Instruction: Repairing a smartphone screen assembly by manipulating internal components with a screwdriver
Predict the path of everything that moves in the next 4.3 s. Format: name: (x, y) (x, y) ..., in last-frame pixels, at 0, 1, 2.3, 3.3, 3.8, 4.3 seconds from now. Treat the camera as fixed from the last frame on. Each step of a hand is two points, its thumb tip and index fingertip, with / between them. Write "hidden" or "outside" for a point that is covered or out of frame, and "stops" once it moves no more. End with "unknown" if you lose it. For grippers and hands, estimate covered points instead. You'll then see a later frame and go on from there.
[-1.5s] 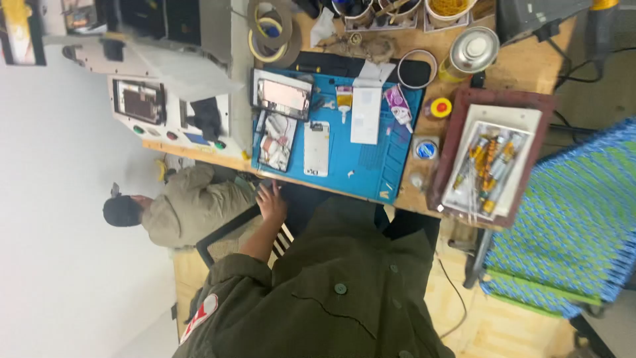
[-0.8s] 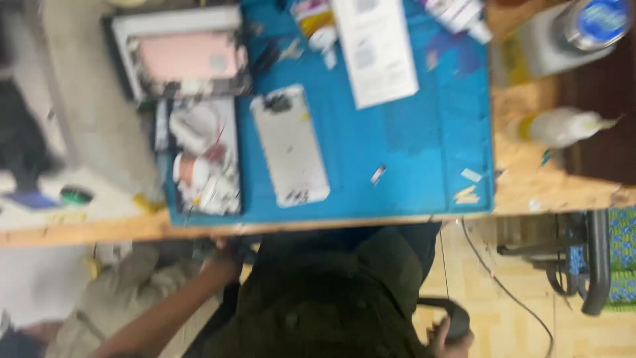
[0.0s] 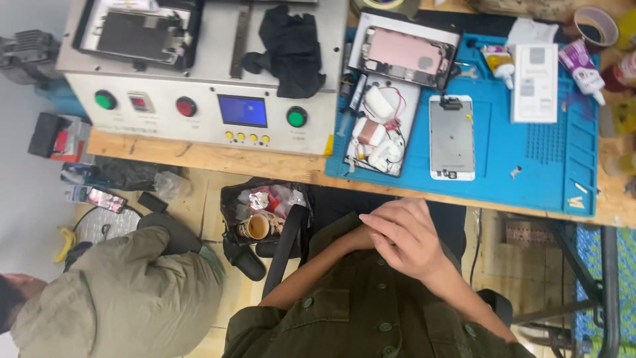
white-framed phone screen assembly with black back: (137, 35) (142, 35) (100, 18) (102, 14) (242, 102) (348, 169)
left hand: (402, 239)/(395, 238) (137, 38)/(91, 45) (95, 14)/outside (95, 5)/outside unknown
right hand: (373, 230)/(363, 216) (482, 218)/(471, 211) (469, 205)/(460, 191) (465, 203)/(458, 193) (455, 211)/(448, 208) (456, 235)/(453, 192)

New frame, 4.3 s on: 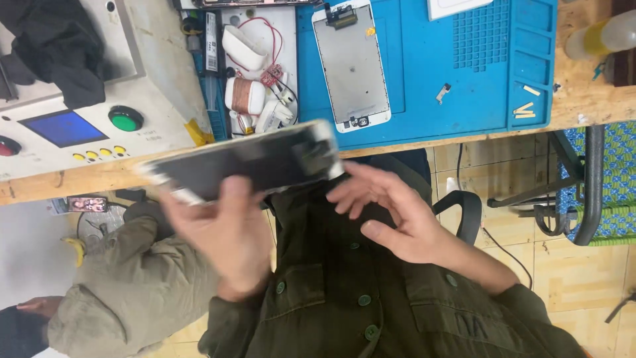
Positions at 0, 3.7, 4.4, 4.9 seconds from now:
white-framed phone screen assembly with black back: (243, 164) (184, 105) (296, 112) (345, 114)
left hand: (231, 186)/(175, 171) (232, 217)/(177, 172) (315, 191)/(287, 156) (351, 203)/(323, 160)
right hand: (363, 223)/(353, 174) (530, 122)/(508, 117) (376, 208)/(362, 196) (396, 195)/(401, 144)

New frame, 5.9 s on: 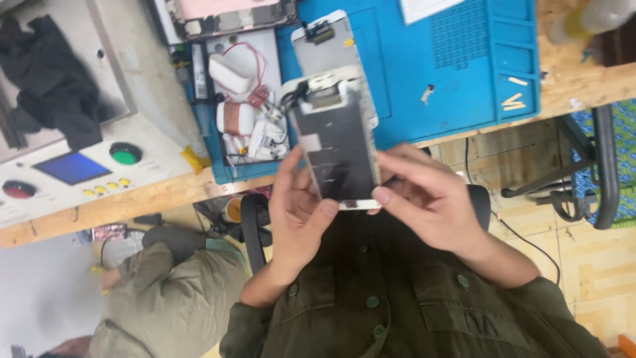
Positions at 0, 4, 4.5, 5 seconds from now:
white-framed phone screen assembly with black back: (335, 142) (303, 267) (283, 260) (257, 233)
left hand: (332, 202)/(299, 145) (300, 282)/(305, 259) (289, 257)/(298, 244) (248, 224)/(249, 222)

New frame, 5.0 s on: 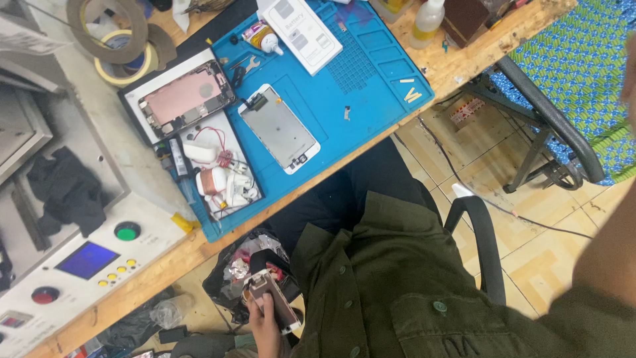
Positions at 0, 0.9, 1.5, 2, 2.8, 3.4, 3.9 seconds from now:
white-framed phone screen assembly with black back: (273, 301) (284, 329) (312, 292) (305, 230) (305, 256) (302, 255) (298, 258)
gold precision screwdriver with silver grip: hidden (493, 172) (401, 217) (434, 204) (434, 257) (426, 255) (427, 272)
left hand: (262, 293)/(264, 292) (297, 336)/(279, 320) (326, 305)/(315, 281) (331, 252)/(313, 225) (351, 275)/(313, 247) (349, 271)/(308, 246) (350, 266)/(300, 247)
right hand: (624, 80)/(601, 115) (479, 188)/(497, 192) (400, 234)/(400, 230) (387, 217)/(464, 161) (394, 261)/(477, 242) (384, 250)/(461, 251) (380, 260)/(469, 290)

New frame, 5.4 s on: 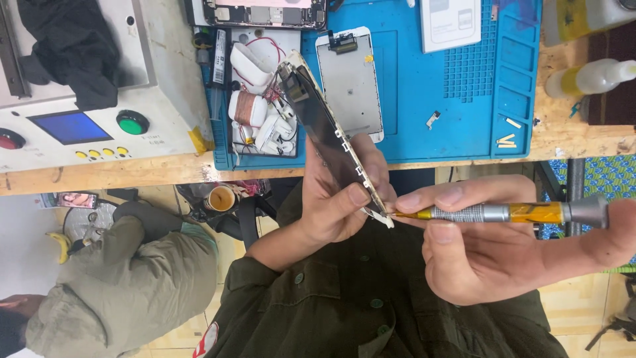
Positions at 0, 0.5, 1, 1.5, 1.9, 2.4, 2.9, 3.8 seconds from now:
white-framed phone screen assembly with black back: (330, 139) (330, 141) (349, 149) (347, 184) (349, 192) (337, 195) (307, 142) (337, 167)
gold precision screwdriver with silver grip: (497, 213) (498, 220) (493, 251) hidden hidden hidden hidden hidden
left hand: (365, 190)/(340, 123) (366, 194)/(341, 124) (360, 211)/(362, 143) (362, 224)/(350, 166) (368, 230)/(354, 164) (358, 236)/(343, 183) (350, 198)/(310, 134) (394, 224)/(345, 155)
right hand: (440, 198)/(616, 222) (438, 205)/(574, 217) (424, 246)/(443, 223) outside outside unknown

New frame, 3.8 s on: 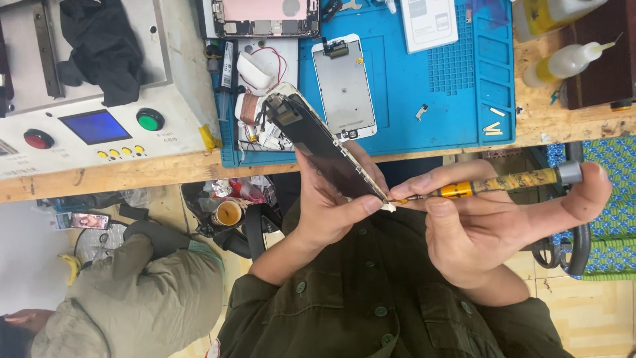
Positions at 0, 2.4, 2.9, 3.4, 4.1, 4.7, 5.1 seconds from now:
white-framed phone screen assembly with black back: (325, 147) (183, 292) (194, 291) (232, 238) (274, 161) (297, 143) (336, 156)
worn yellow Phillips screwdriver: (489, 185) hidden hidden hidden (360, 220) (388, 217) (551, 215)
left hand: (379, 198)/(332, 136) (231, 349)/(182, 279) (240, 356)/(189, 279) (279, 297)/(222, 229) (332, 211)/(251, 173) (352, 208)/(296, 159) (358, 224)/(339, 145)

